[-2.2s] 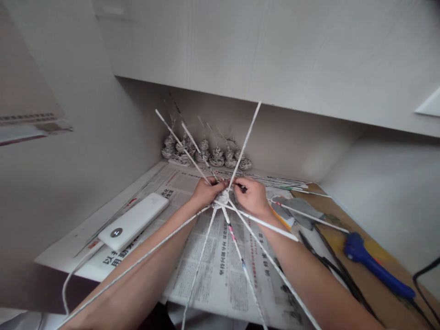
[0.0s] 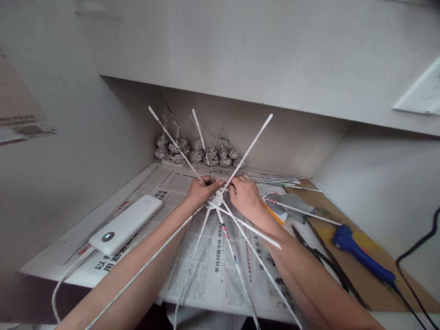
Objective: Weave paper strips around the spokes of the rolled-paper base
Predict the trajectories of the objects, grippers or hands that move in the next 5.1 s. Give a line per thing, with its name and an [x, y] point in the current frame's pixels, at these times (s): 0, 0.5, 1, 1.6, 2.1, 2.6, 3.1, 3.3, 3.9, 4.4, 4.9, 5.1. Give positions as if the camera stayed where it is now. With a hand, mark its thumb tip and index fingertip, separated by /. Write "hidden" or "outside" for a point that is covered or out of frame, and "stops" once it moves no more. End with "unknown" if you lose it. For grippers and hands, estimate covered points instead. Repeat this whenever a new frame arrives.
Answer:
woven rolled-paper base with spokes: [216, 199] [214, 199] [203, 190] [197, 192] [194, 192] [195, 193] [204, 200] [204, 201] stops
blue hot glue gun: [354, 248] [354, 248] [354, 248] [354, 248] [354, 248] [357, 248] [295, 223] [268, 214] [258, 212] [257, 211] [252, 222] [251, 229]
left hand: [225, 183]/[223, 183] [224, 185]/[221, 186] [213, 183]/[210, 185] [210, 181]/[206, 182] [207, 180]/[205, 181] [210, 181]/[205, 183] [217, 188]/[214, 189] [218, 189]/[215, 191] [220, 190]/[217, 193] stops
right hand: [231, 185]/[227, 186] [228, 187]/[226, 188] [255, 197]/[252, 201] [333, 271]/[332, 261] [346, 272]/[345, 259] [370, 256]/[365, 248] [297, 240]/[286, 242] [265, 227]/[251, 225] [253, 224]/[243, 219] [254, 224]/[250, 227] [250, 234]/[254, 232] [257, 240]/[260, 235]

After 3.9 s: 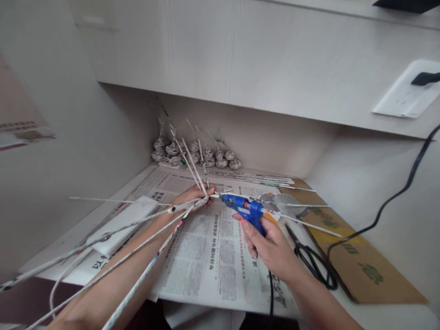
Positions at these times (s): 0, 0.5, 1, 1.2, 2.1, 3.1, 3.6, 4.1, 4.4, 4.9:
woven rolled-paper base with spokes: [201, 202] [201, 204] [202, 204] [200, 204] [195, 196] [197, 194] [190, 190] [190, 190] [190, 190] [193, 193]
blue hot glue gun: [248, 211] [247, 210] [242, 220] [242, 227] [360, 252] [351, 252] stops
left hand: [215, 190]/[211, 194] [216, 192]/[213, 196] [218, 193]/[214, 198] [217, 191]/[213, 196] [209, 186]/[203, 188] [208, 183]/[206, 184] [201, 176]/[200, 179] [201, 176]/[201, 180] [202, 177]/[201, 181] [204, 179]/[204, 182]
right hand: [243, 222]/[236, 218] [245, 222]/[242, 226] [241, 232]/[245, 230] [248, 238]/[251, 233] [358, 261]/[361, 247] [206, 181]/[208, 184] [215, 175]/[211, 177] [215, 177]/[215, 181] [214, 179]/[216, 183] [215, 181]/[216, 185]

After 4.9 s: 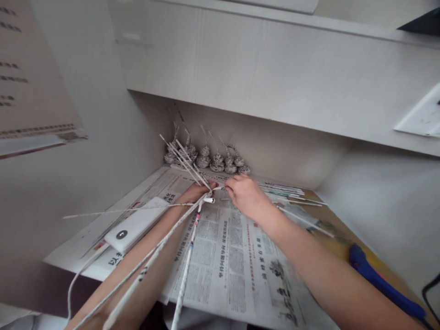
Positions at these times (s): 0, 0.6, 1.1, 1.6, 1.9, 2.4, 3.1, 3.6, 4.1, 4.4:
woven rolled-paper base with spokes: [206, 197] [207, 198] [210, 200] [211, 202] [213, 203] [213, 206] [213, 209] stops
left hand: [217, 184]/[215, 187] [219, 187]/[217, 189] [222, 189]/[219, 191] [224, 193]/[220, 192] [225, 195]/[221, 193] [226, 197]/[223, 195] [225, 199]/[223, 196] [223, 205]/[224, 200] [222, 204]/[222, 200] [224, 202]/[222, 198]
right hand: [228, 187]/[228, 192] [224, 192]/[223, 189] [234, 195]/[232, 196] [233, 197]/[231, 198] [227, 199]/[228, 197] [224, 199]/[226, 202] [225, 203]/[225, 203] [226, 204]/[226, 205] [237, 214]/[237, 214] [242, 224]/[232, 221]

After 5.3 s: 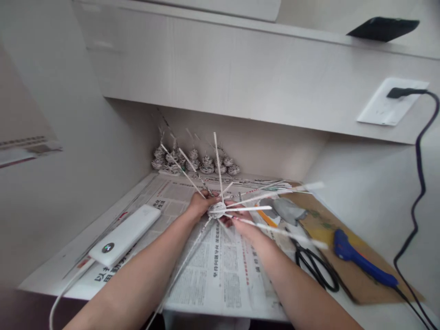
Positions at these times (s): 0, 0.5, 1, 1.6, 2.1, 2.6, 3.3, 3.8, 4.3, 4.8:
woven rolled-paper base with spokes: [217, 210] [219, 214] [223, 213] stops
left hand: [223, 199]/[218, 196] [225, 200]/[221, 198] [227, 199]/[221, 205] [230, 206]/[227, 204] [231, 206]/[226, 207] [226, 206]/[222, 204] [227, 205]/[223, 203] stops
right hand: [223, 212]/[222, 203] [224, 204]/[223, 208] [228, 202]/[231, 207] [228, 202]/[231, 206] [231, 204]/[231, 208] [230, 201]/[229, 206] [229, 204]/[232, 206] [231, 201]/[233, 207] [236, 202]/[237, 204] [234, 201]/[236, 207]

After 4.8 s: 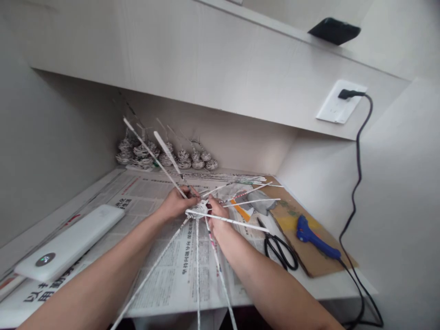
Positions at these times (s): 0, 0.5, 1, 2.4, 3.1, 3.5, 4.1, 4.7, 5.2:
right hand: [208, 194]/[210, 200] [203, 196]/[208, 200] [204, 194]/[205, 199] [200, 199]/[204, 203] [200, 202]/[202, 203] [199, 202]/[201, 202] [198, 204]/[200, 204] [196, 202]/[199, 201] [201, 203]/[201, 203]

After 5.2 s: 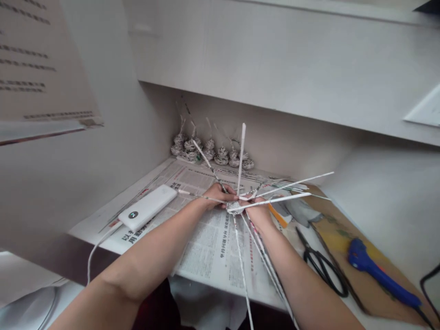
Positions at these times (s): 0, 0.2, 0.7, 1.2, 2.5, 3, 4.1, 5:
woven rolled-paper base with spokes: [235, 206] [235, 206] [237, 206] [234, 205] [232, 198] [227, 194] [237, 202] [237, 204]
left hand: [243, 198]/[236, 197] [242, 198]/[236, 197] [242, 196]/[237, 197] [242, 193]/[235, 195] [237, 191]/[236, 186] [236, 189]/[233, 186] [242, 191]/[238, 186] [243, 195]/[239, 194]
right hand: [240, 199]/[240, 199] [238, 198]/[240, 199] [240, 197]/[243, 199] [240, 197]/[239, 200] [259, 185]/[259, 182] [235, 197]/[235, 191] [243, 193]/[244, 195] [243, 196]/[242, 196]

